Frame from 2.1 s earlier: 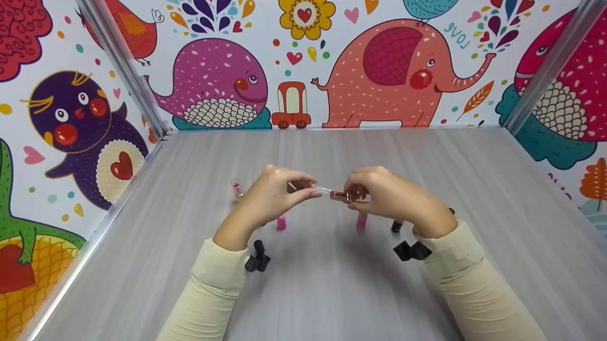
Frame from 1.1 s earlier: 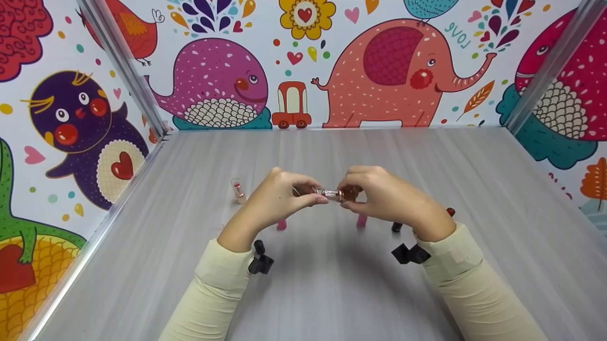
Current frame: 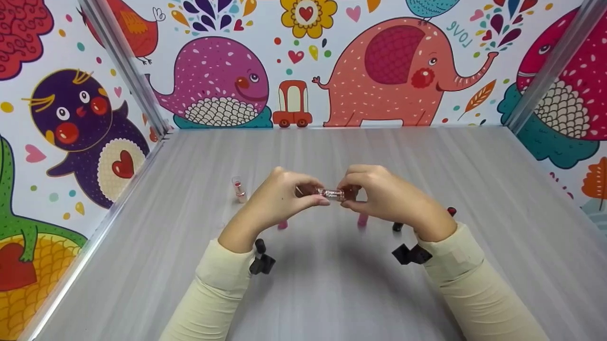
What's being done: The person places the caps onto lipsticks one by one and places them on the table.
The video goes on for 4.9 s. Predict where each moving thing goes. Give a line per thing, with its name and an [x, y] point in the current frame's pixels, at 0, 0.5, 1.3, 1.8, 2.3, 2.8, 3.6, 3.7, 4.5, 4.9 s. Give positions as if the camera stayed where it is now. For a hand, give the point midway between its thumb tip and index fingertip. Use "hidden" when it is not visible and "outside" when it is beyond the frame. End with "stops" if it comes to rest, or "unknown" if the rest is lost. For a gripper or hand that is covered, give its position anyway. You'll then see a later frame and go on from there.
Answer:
clear lipstick cap: [328, 193] [329, 192] [310, 174] [298, 172] [284, 171] [274, 172] [263, 181] [262, 182] stops
rose-gold lipstick: [341, 195] [342, 194] [325, 180] [307, 179] [291, 177] [279, 179] [266, 191] [266, 194] [264, 198] [263, 198]
left hand: [328, 202] [328, 201] [311, 175] [301, 171] [288, 170] [277, 171] [263, 181] [262, 183] [262, 188] [262, 188]
right hand: [339, 206] [339, 204] [344, 190] [349, 174] [369, 161] [381, 160] [383, 167] [384, 167] [412, 187] [425, 196]

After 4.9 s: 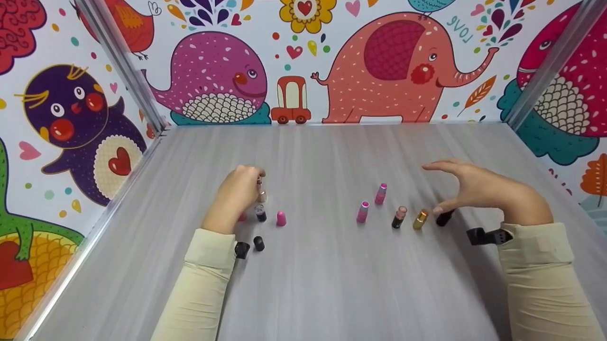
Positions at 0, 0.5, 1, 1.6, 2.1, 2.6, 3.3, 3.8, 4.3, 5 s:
black lipstick cap with clear top: [261, 213] [261, 213] [261, 213] [261, 213] [262, 213] [262, 213] [263, 212] [261, 209] [262, 201] [271, 185]
red lipstick in black tube: [445, 216] [445, 216] [444, 216] [438, 212] [434, 199] [429, 197] stops
left hand: [261, 186] [261, 173] [268, 201] [259, 214] [260, 213] [261, 213] [260, 212] [258, 210] [260, 204] [269, 189]
right hand: [424, 193] [437, 208] [441, 222] [437, 222] [429, 212] [422, 210] stops

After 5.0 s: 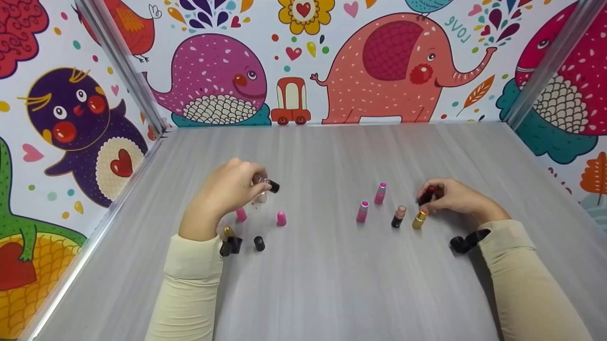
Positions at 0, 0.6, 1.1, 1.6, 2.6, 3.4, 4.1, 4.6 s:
black lipstick cap with clear top: [270, 185] [287, 179] [294, 178] [302, 181] [311, 176] [307, 171] stops
red lipstick in black tube: [426, 197] [425, 196] [425, 197] [425, 196] [429, 184] [426, 175] [419, 174] [415, 175]
left hand: [269, 190] [284, 183] [289, 181] [297, 186] [308, 180] [303, 176] stops
right hand: [419, 209] [418, 209] [418, 208] [417, 208] [419, 197] [419, 188] [414, 186] [409, 187]

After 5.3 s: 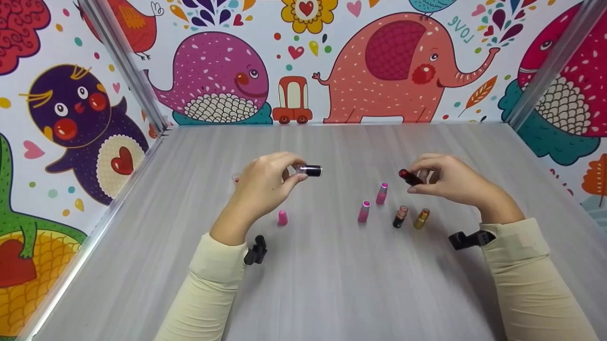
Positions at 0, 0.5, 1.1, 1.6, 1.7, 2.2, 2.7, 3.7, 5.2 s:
black lipstick cap with clear top: [309, 170] [310, 171] [310, 171] [312, 172] [312, 172] [312, 172] [316, 173] [339, 189] [349, 200]
red lipstick in black tube: [411, 178] [405, 180] [399, 185] [394, 185] [393, 187] [388, 189] [383, 193] [375, 198] [368, 204]
left hand: [306, 176] [307, 177] [307, 177] [307, 177] [307, 177] [308, 178] [312, 180] [335, 195] [347, 204]
right hand: [406, 190] [400, 191] [397, 196] [391, 197] [391, 197] [387, 201] [381, 204] [372, 210] [360, 212]

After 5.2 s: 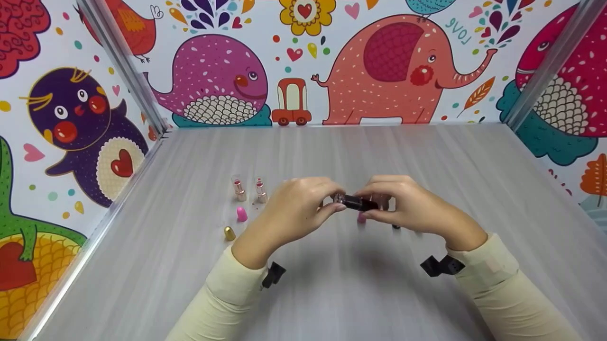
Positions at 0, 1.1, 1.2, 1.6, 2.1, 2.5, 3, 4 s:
black lipstick cap with clear top: [348, 201] [352, 203] [352, 202] [352, 202] [352, 198] [337, 185] [313, 171] [288, 178]
red lipstick in black tube: [367, 205] [370, 205] [370, 205] [371, 205] [370, 201] [356, 190] [330, 176] [296, 185]
left hand: [346, 205] [350, 208] [349, 208] [351, 208] [351, 204] [334, 189] [311, 175] [290, 178]
right hand: [359, 213] [360, 214] [360, 214] [361, 213] [361, 209] [367, 201] [376, 187] [391, 176]

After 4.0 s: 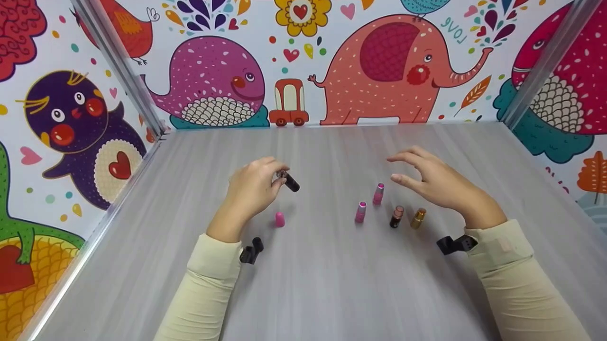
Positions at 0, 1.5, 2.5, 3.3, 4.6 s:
red lipstick in black tube: [293, 186] [282, 196] stops
left hand: [287, 178] [279, 186] [275, 188] [230, 238] [228, 238]
right hand: [388, 175] [409, 229] stops

